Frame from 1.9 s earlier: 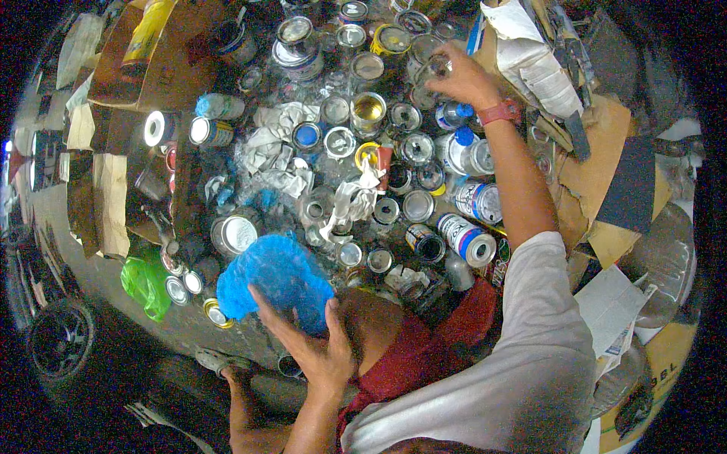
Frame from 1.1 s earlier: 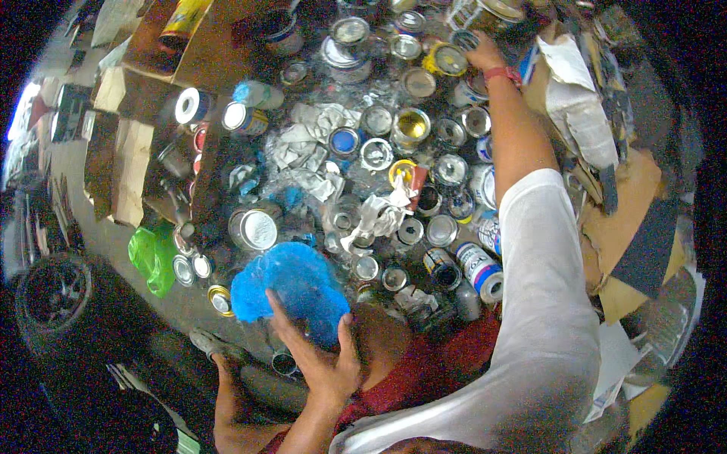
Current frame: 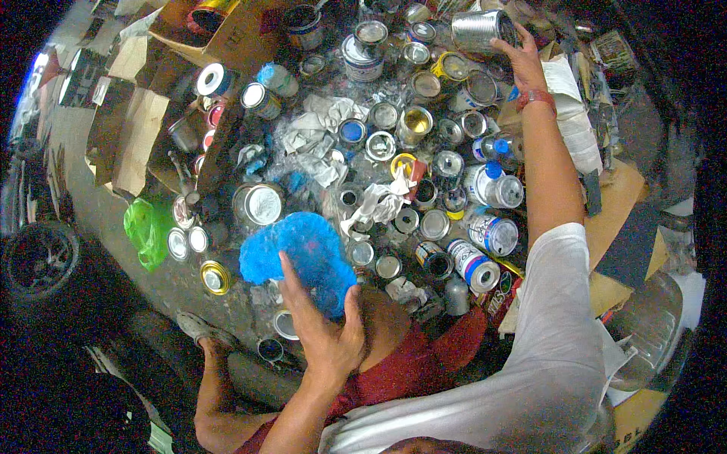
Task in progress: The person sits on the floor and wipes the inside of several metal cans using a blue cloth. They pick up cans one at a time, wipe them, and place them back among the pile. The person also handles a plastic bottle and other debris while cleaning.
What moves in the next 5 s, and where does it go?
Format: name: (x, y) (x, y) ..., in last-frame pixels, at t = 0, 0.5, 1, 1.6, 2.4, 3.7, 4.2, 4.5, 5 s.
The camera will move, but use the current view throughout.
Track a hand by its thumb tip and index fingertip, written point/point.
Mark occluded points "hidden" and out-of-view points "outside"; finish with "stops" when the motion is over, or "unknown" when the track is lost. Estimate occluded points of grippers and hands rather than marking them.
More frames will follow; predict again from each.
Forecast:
blue cloth: (300, 259) (291, 280) (284, 286) (287, 292) (285, 289) (283, 283) (282, 283) (283, 284) (283, 276)
ribbed silver can: (483, 30) (496, 64) (492, 73) stops
dull grey tin can: (477, 90) (468, 78) (459, 67) (429, 74) (400, 62) hidden hidden hidden hidden
left hand: (349, 292)/(280, 257) (344, 311)/(272, 279) (341, 317)/(265, 286) (348, 324)/(271, 290) (344, 323)/(268, 289) (342, 316)/(268, 280) (341, 318)/(268, 282) (343, 320)/(271, 284) (342, 312)/(271, 276)
right hand: (490, 38)/(509, 22) (485, 68)/(518, 51) (455, 74)/(456, 44) (436, 82)/(424, 47) (406, 67)/(408, 28) (384, 103)/(385, 85) (371, 42)/(387, 13) (380, 42)/(400, 12) (382, 27)/(391, 19)

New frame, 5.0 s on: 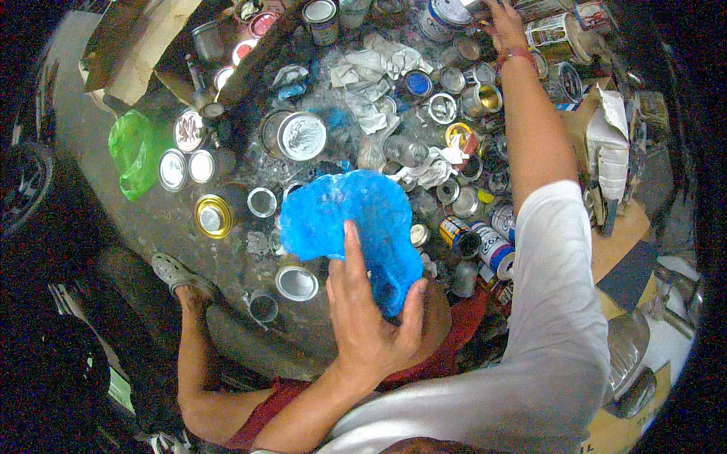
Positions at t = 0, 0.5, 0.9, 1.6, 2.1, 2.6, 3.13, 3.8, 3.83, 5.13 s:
blue cloth: (354, 230) (364, 264) (339, 335) (237, 436) (249, 405) (253, 414) (255, 390) (234, 394) (234, 394) (211, 361)
metal can with dark interior: (477, 8) (465, 66) (475, 165) (289, 429) (285, 400) (290, 395) (300, 386) (275, 403) (275, 402) (328, 389)
round metal can lid: hidden (486, 68) (509, 174) (279, 434) (264, 399) (259, 409) (278, 396) (267, 401) (268, 401) hidden
left hand: (417, 283)/(345, 228) (423, 308)/(350, 259) (372, 356)/(298, 317) (293, 441)/(250, 434) (265, 414)/(244, 382) (257, 429)/(248, 387) (284, 412)/(258, 377) (278, 410)/(247, 393) (278, 411)/(246, 393) (208, 372)/(173, 352)
right hand: outside (454, 71)/(471, 58) (448, 189)/(486, 134) (296, 432)/(270, 424) (299, 405)/(269, 395) (308, 407)/(274, 385) (310, 397)/(280, 377) (287, 409)/(260, 396) (287, 409)/(261, 395) (344, 396)/(335, 358)

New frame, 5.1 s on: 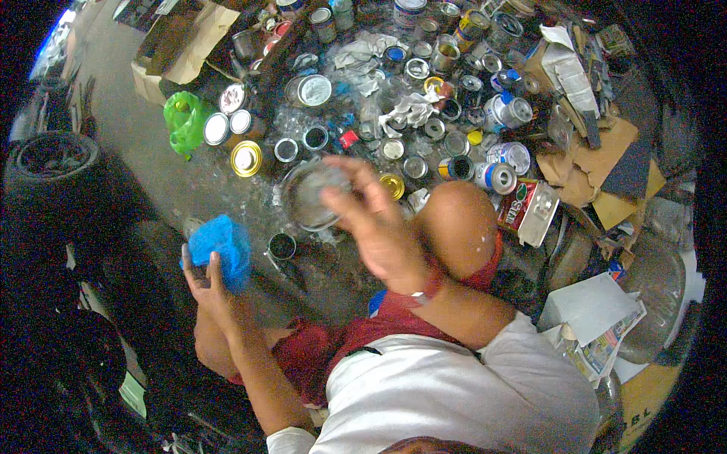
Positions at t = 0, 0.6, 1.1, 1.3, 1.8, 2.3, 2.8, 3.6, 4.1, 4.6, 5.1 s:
blue cloth: (220, 250) (199, 220) (200, 233) (198, 232) (197, 235) hidden hidden (197, 234) stops
metal can with dark interior: (317, 195) (438, 2) hidden hidden hidden hidden hidden hidden hidden hidden hidden
open can with gold interior: hidden (452, 59) (452, 59) (452, 59) hidden hidden hidden (437, 59) (447, 42) (429, 37) (424, 41)
left hand: (215, 252)/(187, 242) (206, 237)/(188, 214) (202, 251)/(187, 233) stops
right hand: (329, 189)/(324, 163) outside/(441, 1) outside outside (426, 56)/(423, 36) (431, 65)/(430, 45) (434, 82)/(422, 57) (428, 72)/(430, 46) (449, 48)/(451, 29) (430, 40)/(443, 25) (446, 63)/(460, 42)

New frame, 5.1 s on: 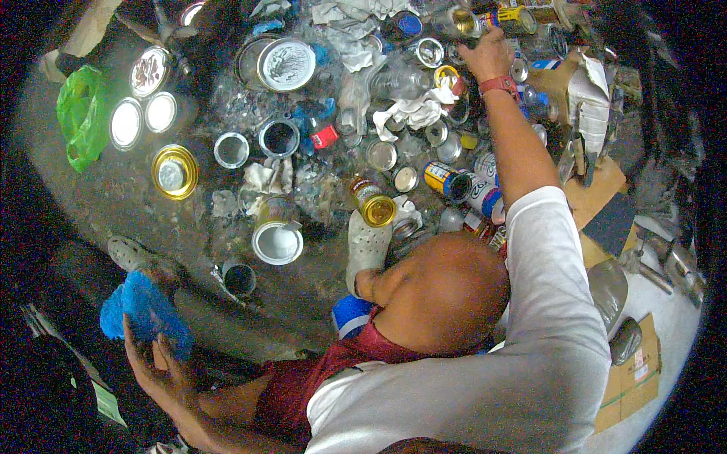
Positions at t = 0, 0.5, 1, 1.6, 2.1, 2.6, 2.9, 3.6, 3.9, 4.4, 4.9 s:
blue cloth: (144, 312) (144, 311) (144, 315) (145, 326) (179, 338) (279, 402) (304, 382) (257, 327) (241, 334) (184, 333) (187, 315)
silver can with stained lid: hidden hidden (469, 56) (487, 68) (525, 156) (405, 399) (339, 393) (284, 335) (267, 342) (215, 349) (215, 335)
left hand: (153, 338)/(127, 317) (154, 338)/(127, 319) (157, 342)/(131, 322) (158, 353)/(131, 334) (181, 354)/(169, 341) (296, 402)/(280, 399) (342, 385)/(306, 381) (304, 341)/(262, 331) (288, 343)/(245, 337) (237, 351)/(191, 341) (236, 340)/(193, 327)
right hand: (460, 47)/(487, 30) (447, 59)/(465, 39) (450, 57)/(468, 37) (502, 84)/(502, 54) (542, 182)/(574, 111) (397, 380)/(442, 423) (350, 397)/(355, 410) (301, 223)/(317, 185) (269, 227)/(274, 207) (283, 220)/(299, 169) (488, 65)/(501, 56)

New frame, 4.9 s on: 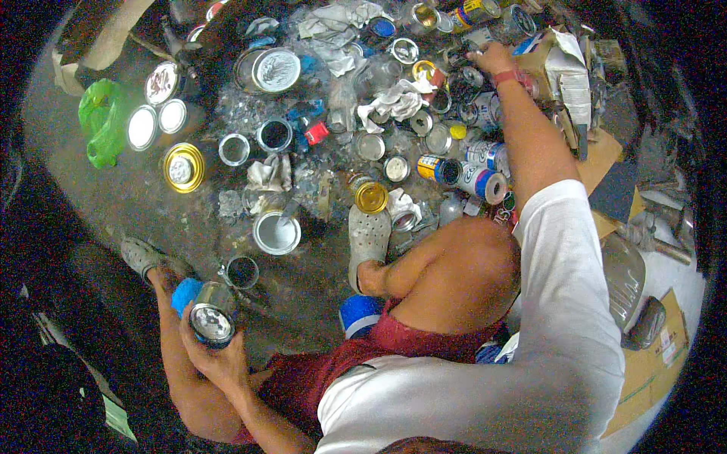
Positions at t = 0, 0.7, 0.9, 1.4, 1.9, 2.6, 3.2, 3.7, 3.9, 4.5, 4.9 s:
blue cloth: (186, 295) (189, 288) (188, 288) (187, 290) (188, 293) (184, 292) (181, 313) (182, 325) (182, 318) (182, 304) (186, 304)
silver can with stained lid: (212, 317) (213, 309) (213, 309) (213, 312) (213, 312) (210, 313) (211, 328) (212, 335) (214, 330) (214, 323) (217, 322)
small grey tin can: (475, 45) (478, 36) (471, 29) (479, 36) (479, 36) hidden hidden hidden hidden hidden hidden
small dark tin can: hidden hidden hidden (476, 60) (495, 52) (471, 59) hidden hidden hidden hidden hidden
crumpled white rag: (401, 99) (401, 99) (401, 99) (401, 99) (401, 99) (401, 99) (401, 99) (401, 99) (401, 99) (414, 93) (426, 88)
left hand: (233, 324)/(191, 307) (235, 319)/(192, 301) (235, 318)/(193, 302) (233, 320)/(193, 302) (233, 319)/(192, 305) (230, 324)/(188, 307) (230, 328)/(190, 318) (233, 331)/(190, 329) (229, 331)/(189, 326) (233, 324)/(189, 315) (236, 324)/(193, 313)
right hand: (465, 56)/(477, 47) (469, 36)/(481, 35) (465, 35)/(476, 31) (464, 65)/(474, 56) (478, 59)/(492, 61) (485, 48)/(494, 51) (577, 155)/(571, 126) (283, 184)/(308, 157) (364, 111)/(383, 102) (393, 108)/(406, 99) (409, 108)/(417, 95)

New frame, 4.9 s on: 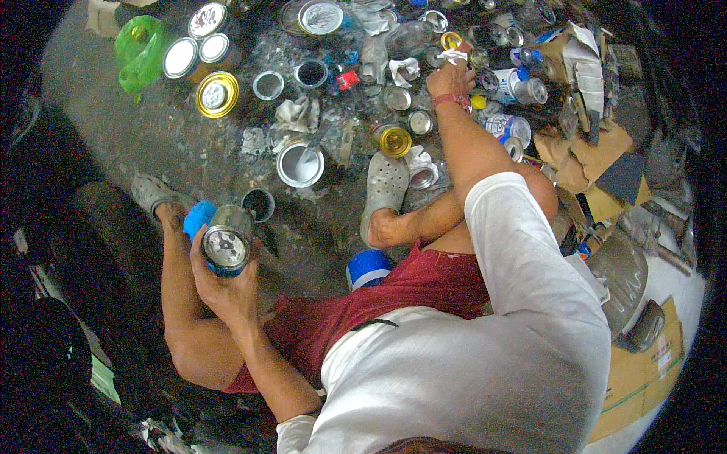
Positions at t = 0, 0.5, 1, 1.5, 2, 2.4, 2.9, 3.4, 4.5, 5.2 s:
right hand: (435, 74)/(443, 63) (434, 71)/(440, 65) (432, 73)/(445, 61) (396, 73)/(418, 58) (394, 73)/(419, 57) (419, 66)/(423, 62) (399, 74)/(420, 57) (413, 62)/(423, 64) (408, 83)/(412, 57) (406, 76)/(419, 63)

